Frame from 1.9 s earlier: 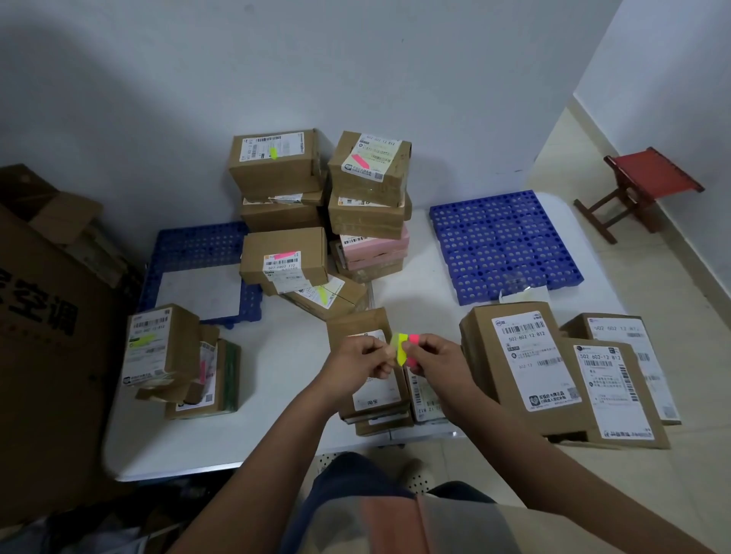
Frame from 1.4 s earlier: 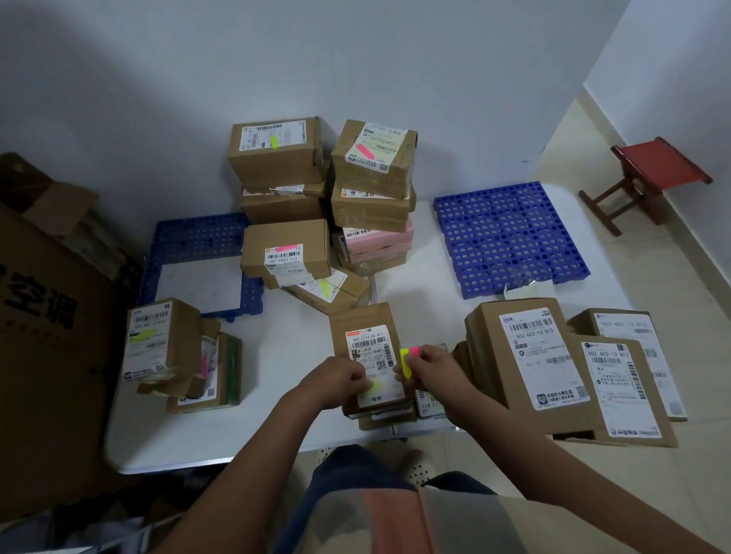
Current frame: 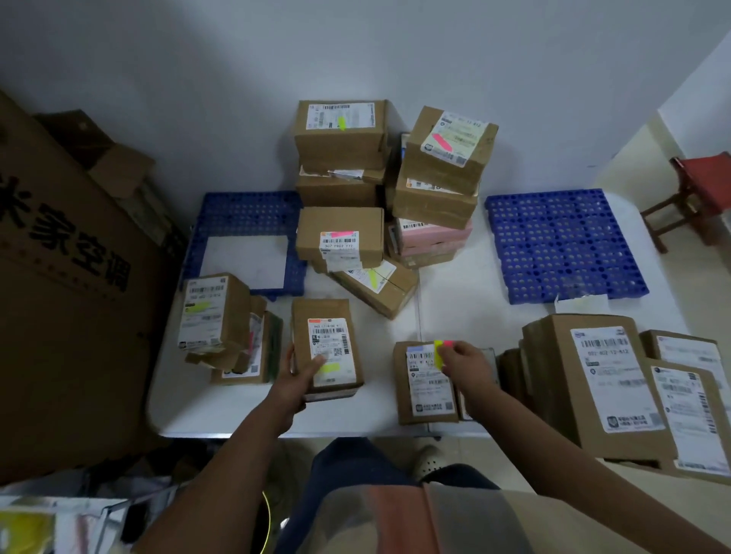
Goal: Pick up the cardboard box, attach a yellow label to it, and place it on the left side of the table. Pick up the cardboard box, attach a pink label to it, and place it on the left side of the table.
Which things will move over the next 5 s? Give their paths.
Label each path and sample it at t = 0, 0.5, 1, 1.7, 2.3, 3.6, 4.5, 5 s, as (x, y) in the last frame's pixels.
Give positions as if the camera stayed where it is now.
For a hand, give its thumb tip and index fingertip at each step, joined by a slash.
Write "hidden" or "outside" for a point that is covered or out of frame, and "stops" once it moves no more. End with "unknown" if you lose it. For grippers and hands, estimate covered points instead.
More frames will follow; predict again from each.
pad of yellow and pink sticky tabs: (442, 350) (452, 393) (450, 401) (451, 381) (436, 323) (468, 277) (369, 321) (347, 302)
small cardboard box with red-marked shipping label: (326, 347) (313, 372) stops
small cardboard box with blue-marked shipping label: (425, 382) (425, 382) (424, 380) (414, 362) (396, 322) (402, 294) (315, 324) (315, 322)
yellow sticky tab: (329, 368) (306, 381) stops
left hand: (325, 358)/(305, 344) (365, 369)/(363, 341) (421, 413)/(400, 383) (403, 380)/(383, 359) (368, 285)/(358, 278) (376, 318)/(361, 305) (303, 315)/(303, 322) (347, 314)/(348, 320)
right hand: (442, 347)/(435, 355) (451, 390)/(443, 395) (450, 394)/(443, 400) (449, 379)/(440, 379) (431, 320)/(424, 316) (464, 267)/(455, 267) (367, 319)/(363, 318) (355, 310)/(354, 312)

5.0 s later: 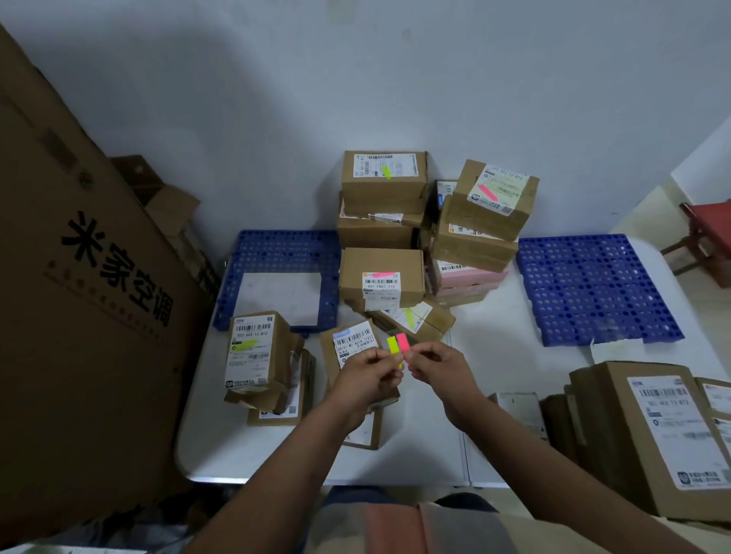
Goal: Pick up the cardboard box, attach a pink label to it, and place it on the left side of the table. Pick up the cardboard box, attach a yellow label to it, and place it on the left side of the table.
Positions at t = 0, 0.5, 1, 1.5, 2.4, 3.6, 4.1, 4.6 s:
pad of yellow and pink sticky tabs: (399, 344) (392, 343) (315, 331) (309, 335) (358, 355) (558, 382) (517, 349) (456, 327)
large cardboard box: (654, 437) (654, 437) (654, 437) (654, 437) (654, 437) (607, 407) (566, 367) (458, 343)
pink sticky tab: hidden (400, 350) (376, 372) (358, 375) (366, 375) (366, 375) (366, 375) hidden
left hand: (400, 357)/(400, 362) (393, 340)/(393, 347) (317, 324)/(323, 338) (312, 330)/(318, 341) (360, 360)/(369, 357) (573, 380)/(583, 395) (529, 344)/(544, 350) (400, 302)/(410, 301)
right hand: (407, 353)/(406, 355) (408, 343)/(400, 350) (378, 369)/(382, 381) (357, 368)/(369, 371) (424, 358)/(431, 376) (693, 380)/(675, 368) (625, 356)/(625, 330) (495, 318)/(494, 317)

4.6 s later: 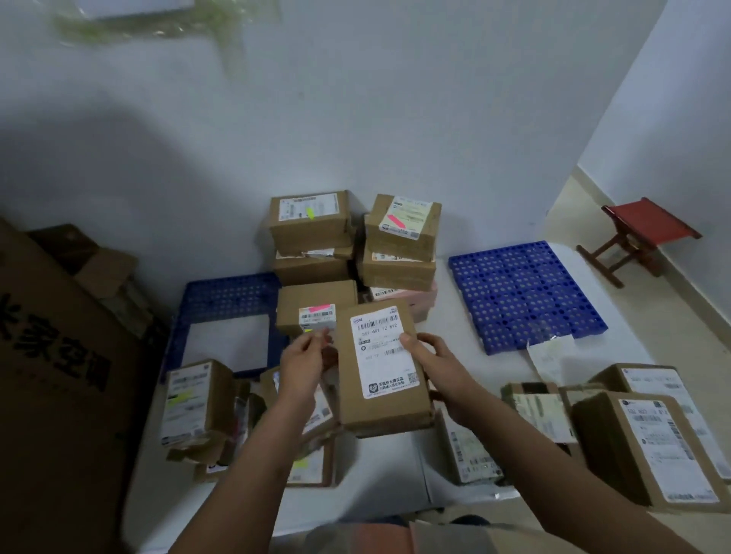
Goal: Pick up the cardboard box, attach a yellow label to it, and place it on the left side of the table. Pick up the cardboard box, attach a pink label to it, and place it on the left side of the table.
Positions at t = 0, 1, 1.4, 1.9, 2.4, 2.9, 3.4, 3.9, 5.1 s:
pad of yellow and pink sticky tabs: (373, 350) (259, 325) (311, 328) (315, 326) (337, 327) (311, 357) (348, 333) (473, 411) (474, 409)
large cardboard box: (383, 364) (294, 376) stops
tiny box covered by white shipping label: (467, 448) (467, 448) (467, 448) (467, 448) (467, 448) (467, 448) (467, 448) (467, 448) (443, 412)
yellow sticky tab: hidden hidden hidden (310, 334) (295, 369) (294, 378) stops
left hand: (322, 334)/(333, 331) (269, 331)/(256, 308) (310, 339)/(306, 335) (301, 327)/(312, 337) (283, 374)/(284, 383) (288, 385)/(284, 391) (296, 310)/(298, 337) (436, 418)/(433, 427) (401, 426)/(420, 376)
right hand: (405, 336)/(411, 335) (337, 321)/(335, 316) (323, 321)/(318, 323) (313, 321)/(307, 326) (331, 325)/(328, 328) (301, 358)/(294, 354) (345, 332)/(337, 337) (471, 408)/(465, 414) (472, 407)/(464, 411)

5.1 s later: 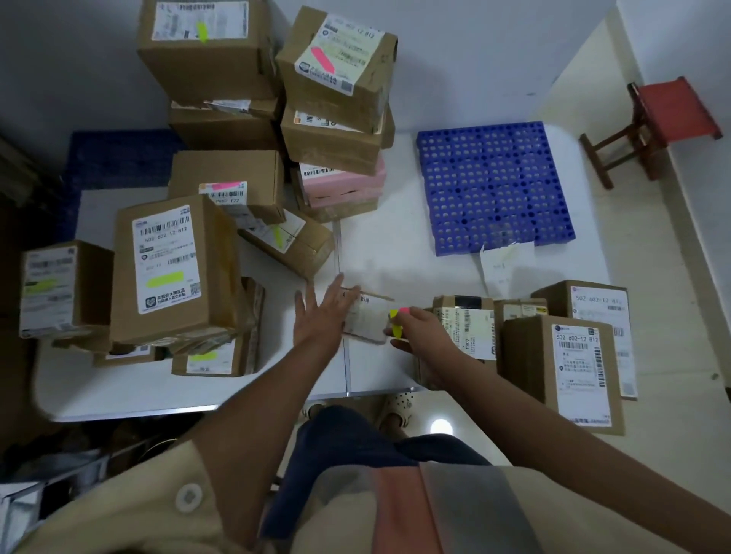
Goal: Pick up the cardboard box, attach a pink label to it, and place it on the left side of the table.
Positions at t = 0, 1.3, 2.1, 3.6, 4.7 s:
pad of yellow and pink sticky tabs: (399, 319) (368, 315) (341, 330) (322, 309) hidden
tiny box covered by white shipping label: (368, 316) (338, 313) (332, 314) stops
pink sticky tab: hidden hidden hidden (333, 304) (328, 330)
left hand: (323, 325)/(351, 276) (335, 350)/(314, 300) (338, 330)/(341, 334) (322, 311)/(327, 310) (300, 355)/(326, 323)
right hand: (396, 317)/(389, 319) (367, 318)/(358, 320) (340, 327)/(344, 325) (340, 311)/(335, 313) (325, 331)/(337, 330)

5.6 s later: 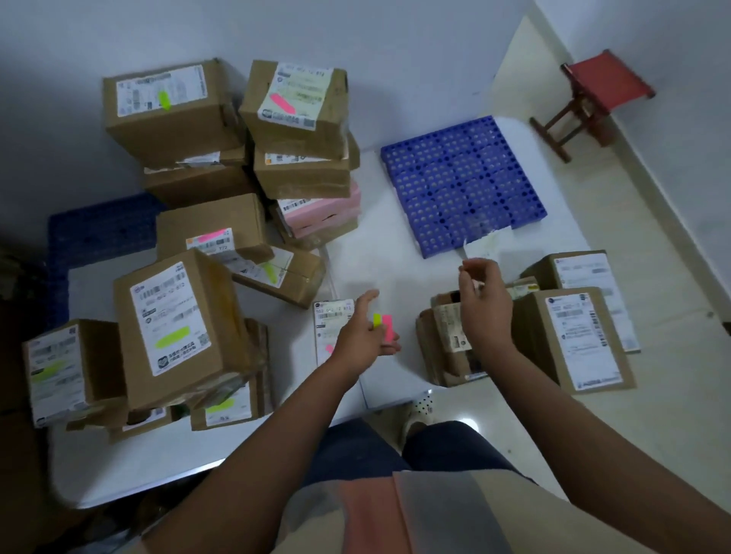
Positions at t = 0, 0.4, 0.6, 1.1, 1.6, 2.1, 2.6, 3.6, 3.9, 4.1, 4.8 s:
pad of yellow and pink sticky tabs: (383, 324) (410, 321) (399, 298) (353, 277) (328, 266) (282, 290) (297, 332) (334, 291) (339, 292) (340, 294) (297, 321)
small cardboard box with black tape: (459, 331) (456, 325) (436, 316) (411, 261) (388, 267) (370, 289) (333, 328) stops
pink sticky tab: hidden hidden hidden hidden hidden hidden hidden hidden (345, 304) (346, 297) (338, 336)
left hand: (382, 328)/(386, 298) (436, 321)/(437, 318) (426, 301)/(417, 292) (360, 267)/(375, 274) (350, 268)/(355, 268) (303, 290)/(309, 286) (307, 344)/(283, 309) (343, 297)/(346, 298) (345, 300)/(349, 297) (345, 302)/(347, 300) (301, 320)/(301, 325)
right hand: (464, 273)/(464, 264) (466, 279)/(469, 273) (453, 274)/(448, 280) (450, 266)/(440, 265) (430, 270)/(427, 264) (405, 290)/(407, 290) (363, 319)/(367, 310) (349, 296)/(348, 305) (357, 295)/(353, 305) (359, 297)/(353, 307) (351, 336)/(350, 345)

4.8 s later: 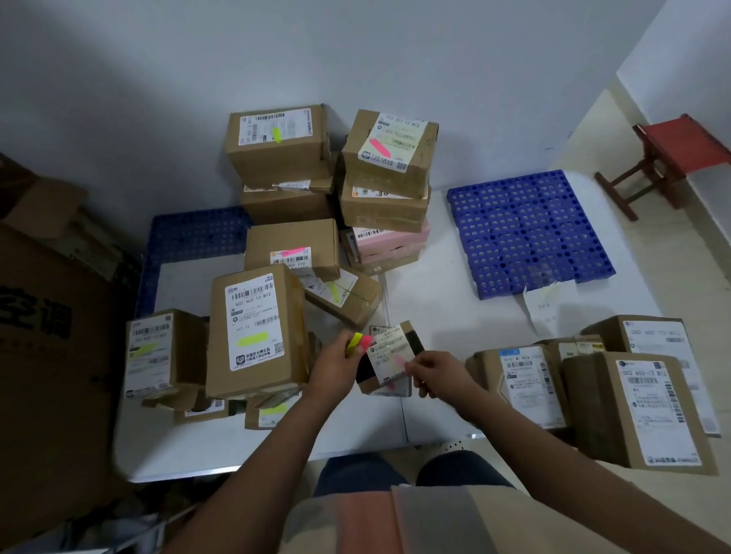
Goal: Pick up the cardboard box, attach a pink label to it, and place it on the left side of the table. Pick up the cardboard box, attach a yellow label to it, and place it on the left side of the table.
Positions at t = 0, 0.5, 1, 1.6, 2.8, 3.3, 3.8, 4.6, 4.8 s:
pad of yellow and pink sticky tabs: (360, 342) hidden hidden hidden (555, 315) (406, 264) (357, 298) (351, 305) (380, 302)
medium cardboard box: (640, 410) (640, 410) (640, 410) (640, 410) (612, 348) (498, 320) (417, 342) (405, 349) (405, 349)
pink sticky tab: (400, 362) (383, 365) (384, 364) (409, 368) (409, 368) (409, 368) hidden hidden hidden
left hand: (364, 341)/(363, 346) (360, 388)/(375, 364) (354, 397)/(385, 352) (401, 367)/(404, 345) (564, 323)/(567, 318) (415, 268)/(419, 262) (364, 302)/(371, 295) (353, 306)/(355, 298) (382, 305)/(387, 304)
right hand: (409, 364)/(406, 373) (394, 369)/(393, 381) (395, 363)/(396, 376) (449, 344)/(440, 360) (671, 319)/(665, 309) (529, 301)/(532, 299) (437, 323)/(446, 322) (442, 323)/(445, 313) (451, 301)/(446, 297)

